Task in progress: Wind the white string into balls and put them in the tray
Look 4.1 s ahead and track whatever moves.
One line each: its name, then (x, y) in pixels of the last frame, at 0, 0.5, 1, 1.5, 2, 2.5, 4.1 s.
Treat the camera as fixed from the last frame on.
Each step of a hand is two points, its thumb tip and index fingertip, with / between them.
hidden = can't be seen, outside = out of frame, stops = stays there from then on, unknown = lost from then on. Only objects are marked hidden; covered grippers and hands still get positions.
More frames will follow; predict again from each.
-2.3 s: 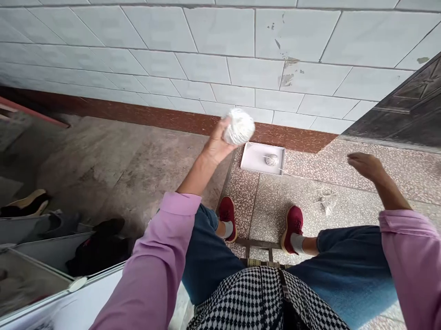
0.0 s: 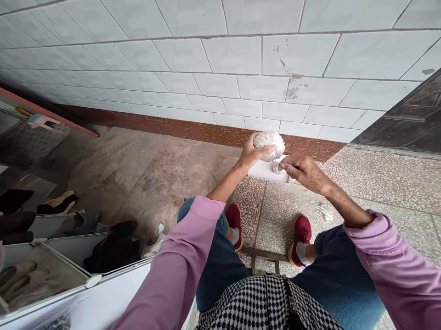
large white string ball: (269, 145) (286, 171) (278, 148) (274, 150) (293, 183) (284, 153) (285, 156)
loose white string: (281, 164) (285, 195) (285, 194) (283, 197) (295, 162) (294, 189) (285, 196)
left hand: (277, 146)/(267, 135) (290, 166)/(292, 162) (277, 140)/(278, 141) (281, 154)/(270, 139) (291, 187)/(296, 170) (279, 151)/(285, 145) (284, 152)/(288, 148)
right hand: (277, 165)/(282, 176) (295, 149)/(307, 160) (281, 161)/(286, 168) (286, 160)/(290, 170) (293, 153)/(301, 163) (286, 156)/(290, 160) (285, 152)/(294, 159)

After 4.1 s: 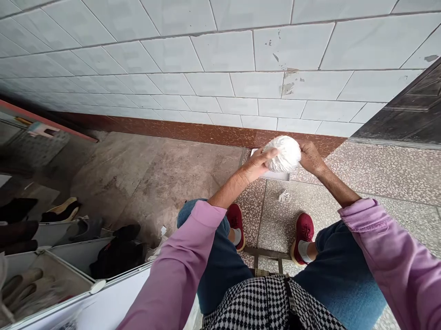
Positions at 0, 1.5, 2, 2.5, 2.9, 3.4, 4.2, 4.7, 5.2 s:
large white string ball: (283, 154) (286, 161) (282, 157) (279, 154) (270, 148) (284, 168) (268, 142) (276, 169) (257, 133)
loose white string: (284, 195) (285, 199) (283, 199) (283, 200) (282, 202) (285, 200) (288, 199) (283, 208) (283, 201)
right hand: (283, 150)/(293, 156) (285, 150)/(296, 159) (280, 161)/(288, 164) (278, 160)/(276, 162) (275, 165)/(278, 175) (292, 145)/(303, 156) (274, 158)/(277, 167) (285, 156)/(293, 165) (274, 156)/(278, 167)

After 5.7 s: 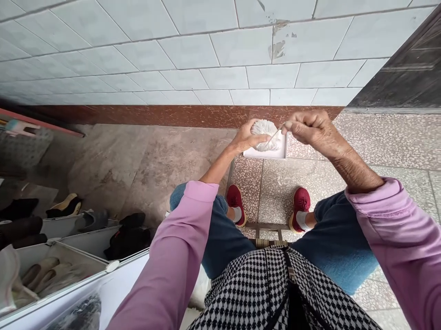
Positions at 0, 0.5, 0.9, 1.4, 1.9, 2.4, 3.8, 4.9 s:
large white string ball: (265, 135) (273, 135) (257, 121) (276, 150) (269, 130) (258, 122) (257, 171) (254, 198)
loose white string: (276, 134) (269, 139) (266, 142) (282, 131) (288, 123) (267, 143) (276, 196) hidden
left hand: (271, 138)/(264, 124) (265, 130)/(277, 123) (262, 120)/(250, 110) (278, 152)/(279, 140) (256, 118)/(272, 114) (262, 121)/(252, 110) (261, 183)/(255, 167) (259, 200)/(255, 194)

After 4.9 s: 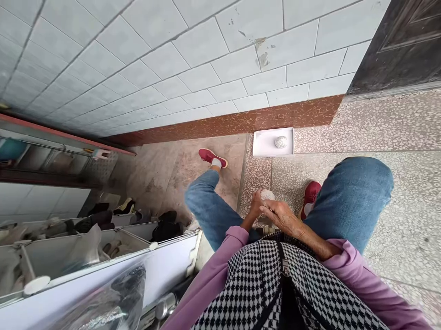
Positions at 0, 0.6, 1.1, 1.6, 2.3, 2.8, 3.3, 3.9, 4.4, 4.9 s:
large white string ball: (267, 196) (260, 197) (258, 168) (258, 144) stops
loose white string: hidden (264, 204) (261, 176) (258, 175) (255, 185) (254, 195) (245, 195) (226, 186) (247, 192) (252, 198)
left hand: (269, 194)/(265, 190) (267, 199)/(258, 189) (264, 173)/(251, 165) (257, 177)/(257, 173) (256, 192)/(260, 196) (255, 195)/(262, 197) (235, 189)/(239, 190) (193, 185)/(201, 185) (248, 193)/(253, 197) (253, 199)/(255, 211)
right hand: (258, 205)/(269, 215) (259, 210)/(265, 220) (256, 193)/(254, 201) (255, 179)/(256, 185) (254, 198)/(255, 203) (259, 187)/(253, 189) (253, 195)/(257, 200) (253, 197)/(255, 203) (251, 205)/(249, 206) (249, 197)/(257, 198)

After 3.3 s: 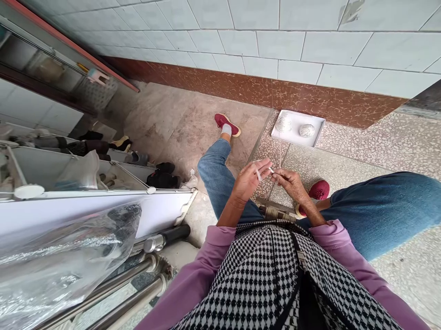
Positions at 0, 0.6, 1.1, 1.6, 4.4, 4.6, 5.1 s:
loose white string: (264, 172) (249, 157) (267, 170) (272, 177) (265, 183) (247, 182) (178, 164)
left hand: (258, 162)/(260, 166) (222, 142)/(228, 146) (271, 171)/(271, 176) (275, 178)/(269, 191) unknown
right hand: (272, 175)/(271, 181) (268, 177)/(267, 183) (266, 184)/(262, 184) (271, 175)/(275, 179) (287, 173)/(286, 177) (289, 171)/(289, 175) (281, 178)/(282, 183)

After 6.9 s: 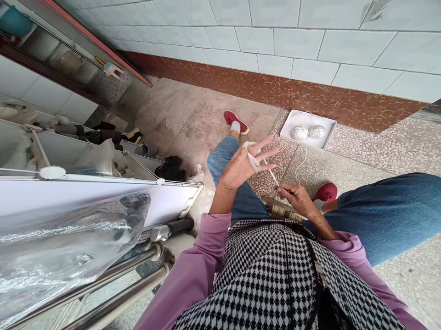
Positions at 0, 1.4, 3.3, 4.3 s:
loose white string: (254, 161) (288, 190) (268, 188) (262, 156)
left hand: (251, 139)/(261, 150) (287, 196)/(288, 207) (267, 181)/(285, 187) (263, 156)/(270, 159)
right hand: (275, 189)/(277, 198) (290, 176)/(293, 185) (293, 175)/(293, 184) (275, 195)/(273, 202)

